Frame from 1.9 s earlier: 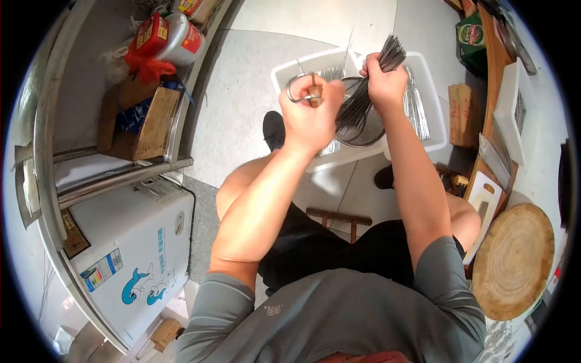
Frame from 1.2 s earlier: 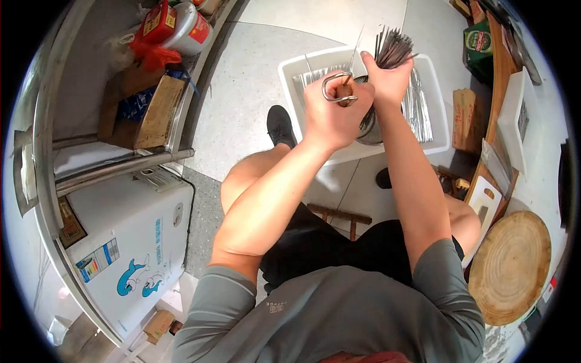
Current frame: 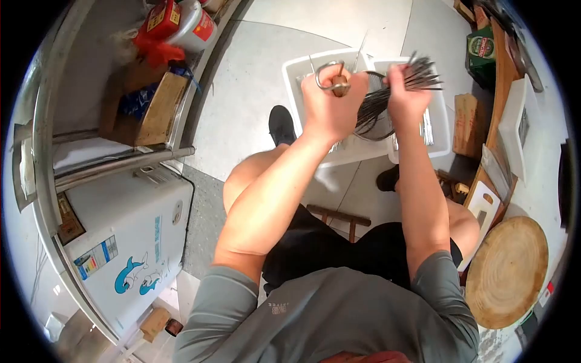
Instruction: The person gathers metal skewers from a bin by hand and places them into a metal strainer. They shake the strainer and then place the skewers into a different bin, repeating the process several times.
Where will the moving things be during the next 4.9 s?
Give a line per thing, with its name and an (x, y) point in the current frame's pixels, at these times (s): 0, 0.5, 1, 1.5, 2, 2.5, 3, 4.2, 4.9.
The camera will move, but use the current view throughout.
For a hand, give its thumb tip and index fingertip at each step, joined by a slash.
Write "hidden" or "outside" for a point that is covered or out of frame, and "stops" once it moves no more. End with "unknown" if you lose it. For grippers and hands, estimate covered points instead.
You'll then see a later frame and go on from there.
metal mesh strainer with wooden handle: (370, 109) (383, 115) (385, 119) (385, 109) (394, 78) (373, 73) (386, 69) (305, 34) (278, 47)
bundle of metal skewers: (394, 91) (397, 85) (398, 94) (402, 93) (483, 82) (483, 87) (561, 168) hidden hidden
left hand: (357, 77)/(341, 98) (371, 95)/(360, 105) (366, 93)/(359, 102) (353, 81)/(349, 91) (309, 55)/(320, 80) (302, 52)/(306, 60) (301, 50)/(301, 68) (192, 64)/(214, 76) (177, 74)/(195, 89)
right hand: (390, 67)/(392, 71) (387, 60)/(397, 63) (392, 77)/(403, 80) (397, 70)/(402, 76) (535, 79)/(526, 82) (532, 116)/(525, 113) unknown

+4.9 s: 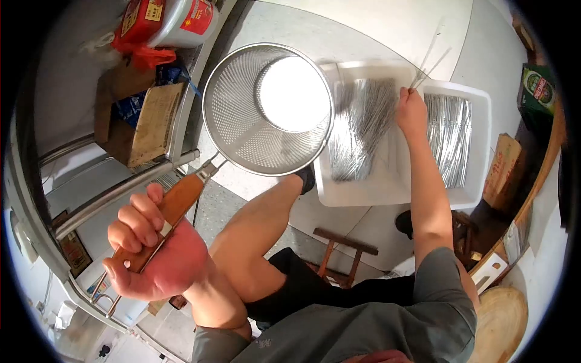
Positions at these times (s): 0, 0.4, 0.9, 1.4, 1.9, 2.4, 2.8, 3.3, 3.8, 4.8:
metal mesh strainer with wooden handle: (270, 109) (289, 125) (280, 114) (285, 124) (325, 167) (385, 175) (378, 138) (364, 124) (340, 124) (386, 145)
bundle of metal skewers: hidden hidden hidden hidden hidden hidden hidden (438, 140) (436, 142) (442, 160)
a few loose metal skewers: (423, 73) (403, 112) hidden hidden hidden hidden hidden hidden hidden hidden
left hand: (106, 262)/(138, 253) (112, 269)/(146, 258) (107, 254)/(143, 246) (112, 258)/(148, 250) (121, 280)/(159, 274) (154, 279)/(193, 271) (164, 243)/(210, 241) (160, 241)/(210, 232) (130, 247)/(176, 239) (190, 219)/(229, 219)
right hand: (405, 88)/(404, 96) (386, 130)/(392, 138) (345, 117)/(354, 115) (368, 127)/(378, 126) (414, 194)/(427, 193) (409, 183)/(415, 185) (420, 146)/(440, 144) (423, 144)/(444, 138) (433, 142)/(440, 140) (444, 151)/(441, 145)

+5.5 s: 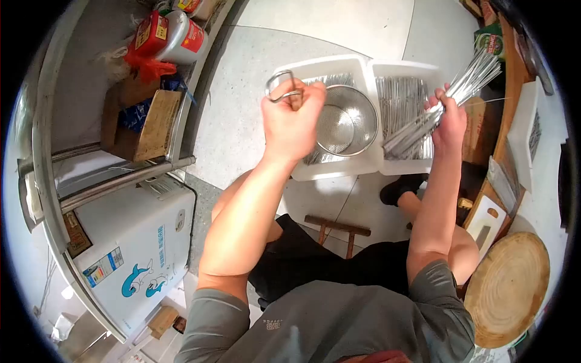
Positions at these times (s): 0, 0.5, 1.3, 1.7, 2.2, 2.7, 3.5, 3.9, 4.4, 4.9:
metal mesh strainer with wooden handle: (343, 121) (332, 153) (319, 153) (323, 153) (323, 152) (325, 151) (324, 134) (336, 146) (329, 137) (334, 151)
bundle of metal skewers: (441, 107) (387, 77) (357, 90) (355, 90) (347, 89) (357, 86) (366, 92) (370, 87) (368, 94) (365, 80)
left hand: (317, 86)/(315, 102) (326, 99)/(314, 124) (313, 97)/(308, 112) (317, 96)/(311, 115) (322, 98)/(315, 111) (328, 103)/(314, 118) (298, 90)/(294, 113) (329, 108)/(310, 127) (315, 100)/(300, 124) (334, 120)/(309, 136)
right hand: (442, 93)/(445, 86) (371, 76)/(381, 71) (341, 98)/(357, 87) (338, 99)/(355, 88) (337, 105)/(351, 88) (339, 97)/(369, 75) (359, 71)/(368, 70) (350, 73)/(384, 59) (359, 67)/(367, 66) (342, 63)/(386, 48)

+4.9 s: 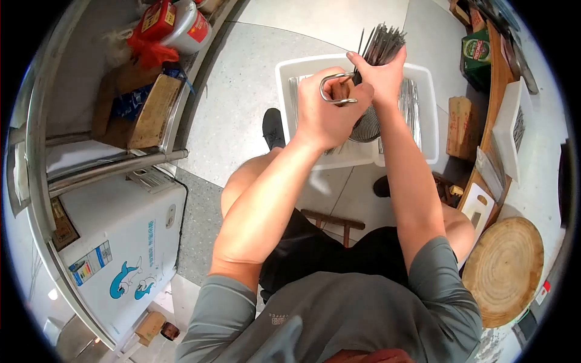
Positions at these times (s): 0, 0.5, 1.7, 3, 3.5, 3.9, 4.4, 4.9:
metal mesh strainer with wooden handle: (361, 116) (357, 96) (345, 87) (348, 131) (355, 107) (357, 119) (367, 90) (372, 108)
bundle of metal skewers: (374, 69) (391, 63) (379, 50) (390, 96) (395, 90) (394, 105) (395, 87) (387, 90)
left hand: (361, 90)/(340, 102) (335, 70)/(327, 87) (248, 10)/(276, 55) (339, 71)/(332, 99) (344, 68)/(331, 92) (356, 76)/(346, 90) (349, 50)/(345, 68) (357, 73)/(349, 92)
right hand: (355, 52)/(392, 43) (391, 28)/(391, 36) outside (393, 64)/(396, 70) (406, 64)/(405, 72) (406, 82)/(405, 87) (401, 63)/(400, 70) (385, 76)/(392, 69)

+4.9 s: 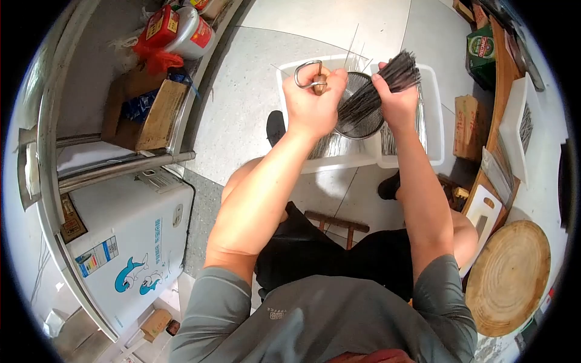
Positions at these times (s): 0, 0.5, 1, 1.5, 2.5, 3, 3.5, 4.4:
metal mesh strainer with wooden handle: (356, 106) (361, 114) (355, 110) (359, 109) (344, 111) (332, 101) (336, 97) (343, 100)
bundle of metal skewers: (379, 89) (389, 81) (386, 84) (391, 81) (385, 71) (392, 75) (425, 43) (399, 53)
left hand: (339, 72)/(332, 91) (349, 94)/(348, 104) (340, 79)/(324, 101) (350, 85)/(336, 100) (342, 83)/(323, 98) (314, 60)/(297, 88) (312, 56)/(301, 84) (324, 61)/(308, 88)
right hand: (376, 74)/(385, 67) (381, 60)/(385, 63) (381, 69)/(386, 63) (387, 65)/(391, 49) (371, 56)/(380, 51) (398, 38)/(397, 53) outside/(462, 5) (412, 11)/(403, 27)

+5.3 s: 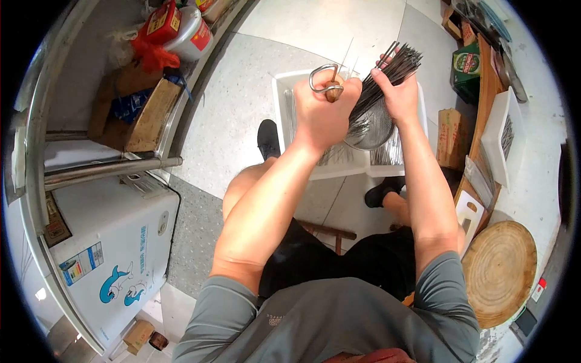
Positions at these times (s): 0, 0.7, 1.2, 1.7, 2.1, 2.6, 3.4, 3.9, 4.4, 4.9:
metal mesh strainer with wooden handle: (368, 118) (368, 116) (366, 120) (371, 125) (373, 123) (375, 125) (405, 103) (415, 94) (403, 138) (392, 134)
bundle of metal skewers: (382, 82) (382, 87) (379, 85) (381, 90) (387, 93) (387, 92) (483, 100) (466, 124) (422, 116) (396, 108)
left hand: (354, 82)/(337, 103) (349, 79)/(340, 101) (350, 81)/(345, 98) (354, 85)/(350, 102) (358, 89)/(342, 109) (356, 89)/(351, 103) (339, 76)/(344, 87) (347, 60)/(348, 85) (369, 94)/(366, 113) (366, 101)/(362, 116)
right hand: (374, 69)/(388, 60) (381, 64)/(381, 66) (382, 57)/(381, 61) (381, 56)/(382, 64) (387, 69)/(390, 68) (383, 74)/(386, 69) (532, 106)/(516, 101) (508, 151)/(502, 147) (438, 91)/(431, 97) (393, 94)/(394, 89)

